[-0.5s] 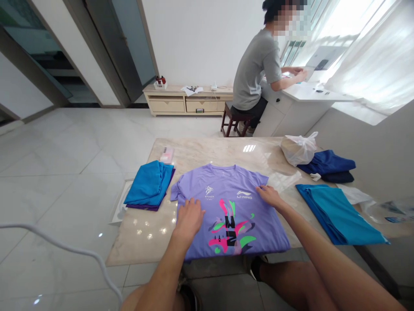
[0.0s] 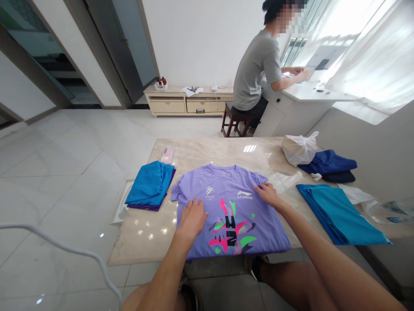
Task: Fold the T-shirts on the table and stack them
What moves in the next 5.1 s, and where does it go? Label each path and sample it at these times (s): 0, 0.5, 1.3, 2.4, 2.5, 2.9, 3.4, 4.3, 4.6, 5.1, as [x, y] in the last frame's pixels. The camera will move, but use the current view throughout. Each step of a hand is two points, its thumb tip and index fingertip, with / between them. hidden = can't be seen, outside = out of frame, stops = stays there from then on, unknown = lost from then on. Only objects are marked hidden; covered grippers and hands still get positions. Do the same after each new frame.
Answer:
lavender printed T-shirt: [228, 213] [229, 212] [228, 211] [229, 212] [229, 212] [230, 212] [234, 215] [239, 214] [234, 219] [234, 215]
left hand: [206, 212]/[203, 207] [206, 213]/[203, 203] [209, 217]/[207, 204] [207, 215]/[204, 201] [207, 214]/[205, 201] [207, 215]/[205, 202] [198, 205]/[195, 198] [186, 197]/[175, 183] [196, 206]/[192, 197] [204, 193]/[196, 183]
right hand: [255, 185]/[257, 186] [251, 187]/[249, 186] [251, 189]/[251, 180] [285, 190]/[291, 184] [276, 191]/[279, 182] [265, 193]/[275, 188] [266, 192]/[273, 186] [255, 200]/[259, 193] [255, 202]/[258, 198] [253, 192]/[257, 182]

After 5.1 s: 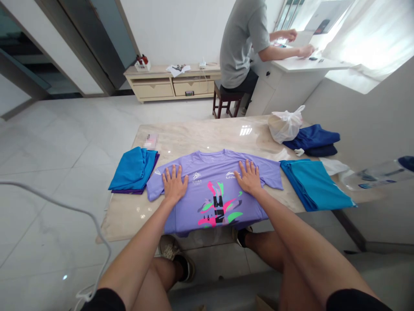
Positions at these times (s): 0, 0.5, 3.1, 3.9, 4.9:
lavender printed T-shirt: [216, 194] [216, 175] [221, 187] [221, 187] [216, 177]
left hand: [187, 176]/[179, 167] [188, 143]/[181, 138] [156, 253]/[149, 250] [143, 256]/[137, 256] [203, 194]/[203, 187]
right hand: [235, 172]/[240, 162] [228, 141]/[232, 134] [243, 254]/[246, 234] [247, 218]/[252, 207] [225, 187]/[226, 183]

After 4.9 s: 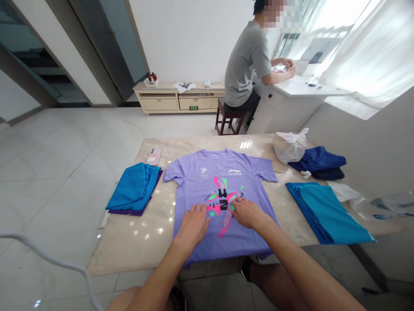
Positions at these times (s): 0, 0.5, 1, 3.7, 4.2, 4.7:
lavender printed T-shirt: [222, 200] [221, 203] [222, 210] [223, 213] [223, 213] hidden
left hand: [208, 218]/[207, 209] [198, 216]/[198, 202] [202, 210]/[199, 209] stops
right hand: [232, 210]/[232, 205] [231, 212]/[233, 212] [241, 201]/[243, 202] [264, 197]/[271, 208] [263, 202]/[263, 193] unknown

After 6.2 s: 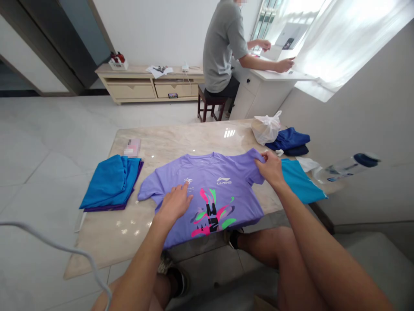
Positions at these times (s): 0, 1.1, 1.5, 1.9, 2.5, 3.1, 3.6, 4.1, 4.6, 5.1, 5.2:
left hand: [190, 195]/[187, 183] [157, 191]/[145, 181] [159, 196]/[151, 193] [161, 188]/[154, 185] [193, 202]/[194, 187] [185, 203]/[187, 185] [188, 196]/[184, 184] [198, 208]/[200, 194] [197, 215]/[198, 200] [183, 212]/[181, 206] [179, 213]/[175, 211]
right hand: [256, 159]/[257, 158] [237, 156]/[238, 165] [232, 159]/[234, 168] [228, 161]/[231, 169] [226, 160]/[229, 169] [220, 163]/[223, 171] [223, 166]/[224, 172] [228, 167]/[228, 169] [206, 181]/[209, 179] [203, 179]/[202, 180] [203, 178]/[202, 179]

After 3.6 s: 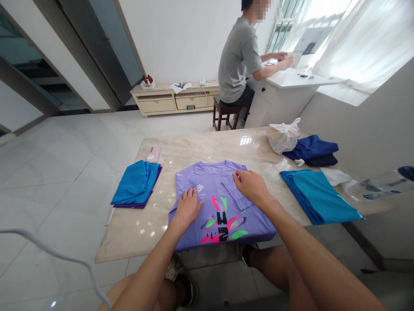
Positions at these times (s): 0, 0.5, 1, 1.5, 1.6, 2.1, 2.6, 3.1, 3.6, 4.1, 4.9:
left hand: [200, 201]/[197, 189] [208, 214]/[211, 200] [207, 220]/[209, 206] [194, 216]/[193, 210] [190, 217]/[187, 214] [190, 217]/[191, 211] [198, 202]/[202, 195] [201, 206]/[202, 193] [209, 205]/[210, 191] [210, 207]/[211, 193] [207, 203]/[204, 189]
right hand: [234, 174]/[236, 180] [239, 175]/[240, 177] [218, 188]/[221, 186] [215, 186]/[214, 187] [214, 185]/[214, 186] [214, 184]/[214, 182] [226, 182]/[226, 176] [230, 195]/[227, 184] [228, 193]/[230, 187] [227, 189]/[228, 190] [235, 192]/[232, 183]

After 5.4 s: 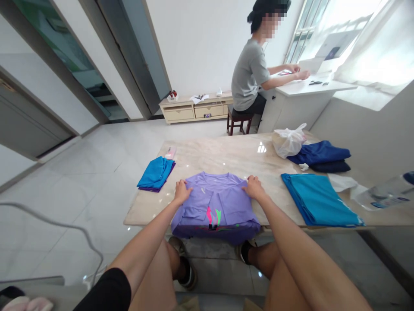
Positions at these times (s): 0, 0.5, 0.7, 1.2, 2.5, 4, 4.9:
lavender printed T-shirt: [214, 209] [215, 209] [215, 210] [214, 214] [214, 184] [214, 195] [210, 194]
right hand: [244, 187]/[247, 180] [240, 186]/[242, 186] [239, 186]/[239, 184] [235, 190]/[236, 190] [237, 150]/[236, 151] [236, 185]/[237, 185] unknown

